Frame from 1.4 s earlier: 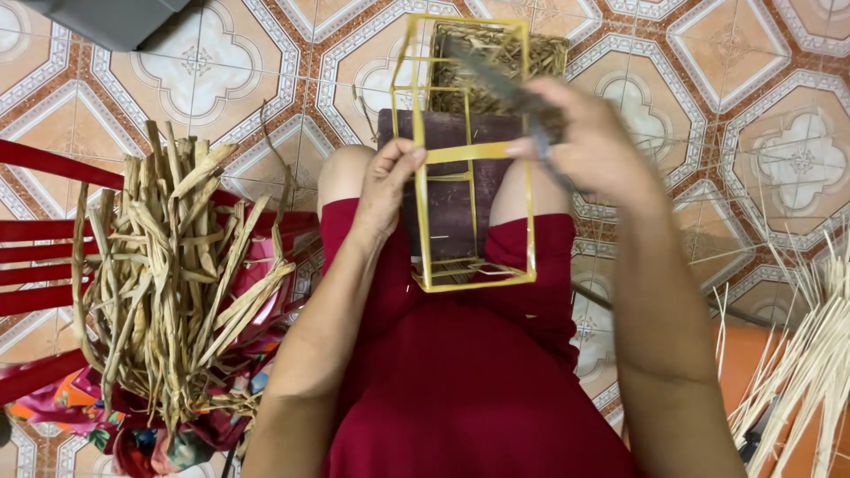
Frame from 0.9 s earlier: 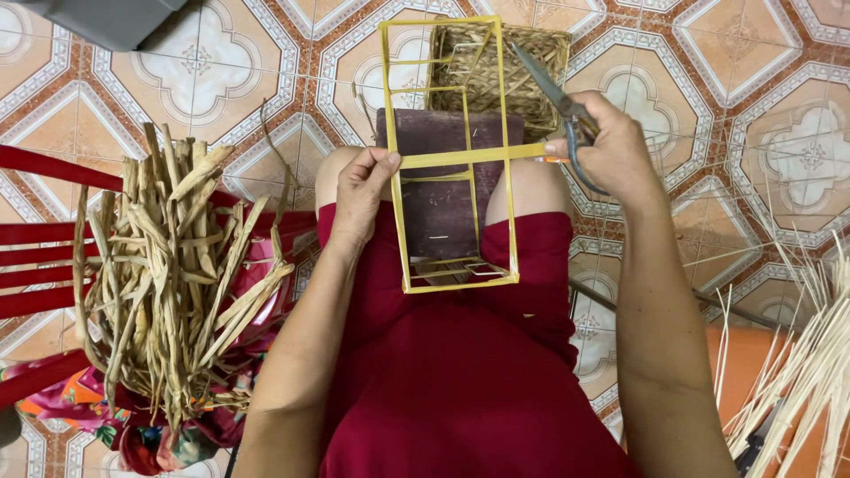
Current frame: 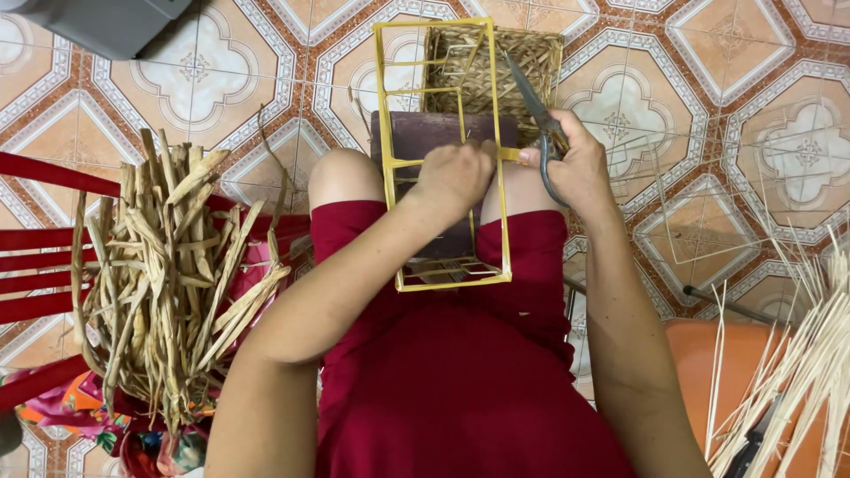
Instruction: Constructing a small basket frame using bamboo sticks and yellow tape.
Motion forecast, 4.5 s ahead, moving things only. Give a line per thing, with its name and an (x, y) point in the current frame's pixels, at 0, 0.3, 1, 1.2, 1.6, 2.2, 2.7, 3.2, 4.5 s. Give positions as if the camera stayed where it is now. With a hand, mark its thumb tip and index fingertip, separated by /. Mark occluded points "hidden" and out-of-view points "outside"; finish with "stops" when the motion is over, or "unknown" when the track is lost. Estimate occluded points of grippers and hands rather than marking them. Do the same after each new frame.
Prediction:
yellow-taped rectangular basket frame: (442, 155) (436, 159) (434, 155) (434, 155) (434, 155) (427, 161) (412, 154) (418, 147) (418, 147)
gray-handled scissors: (542, 119) (565, 129) (595, 194) (543, 254) (523, 210) (517, 147) (485, 172) (688, 192) (648, 130)
roll of yellow tape: (523, 155) (523, 158) (547, 152) (551, 151) (554, 153) (471, 22) (432, 163) (475, 203) (471, 208)
left hand: (490, 161)/(486, 148) (488, 150)/(466, 136) (509, 160)/(527, 149) (514, 158)/(534, 145) (517, 161)/(535, 147) (475, 80)/(475, 56) (433, 217)/(432, 205) (460, 243)/(463, 230) (459, 242)/(466, 227)
right hand: (518, 158)/(539, 119) (533, 163)/(553, 128) (554, 217)/(583, 191) (524, 266)/(521, 248) (505, 215)/(498, 223) (499, 159)/(510, 153) (465, 188)/(487, 143) (669, 192)/(685, 186) (628, 132)/(650, 123)

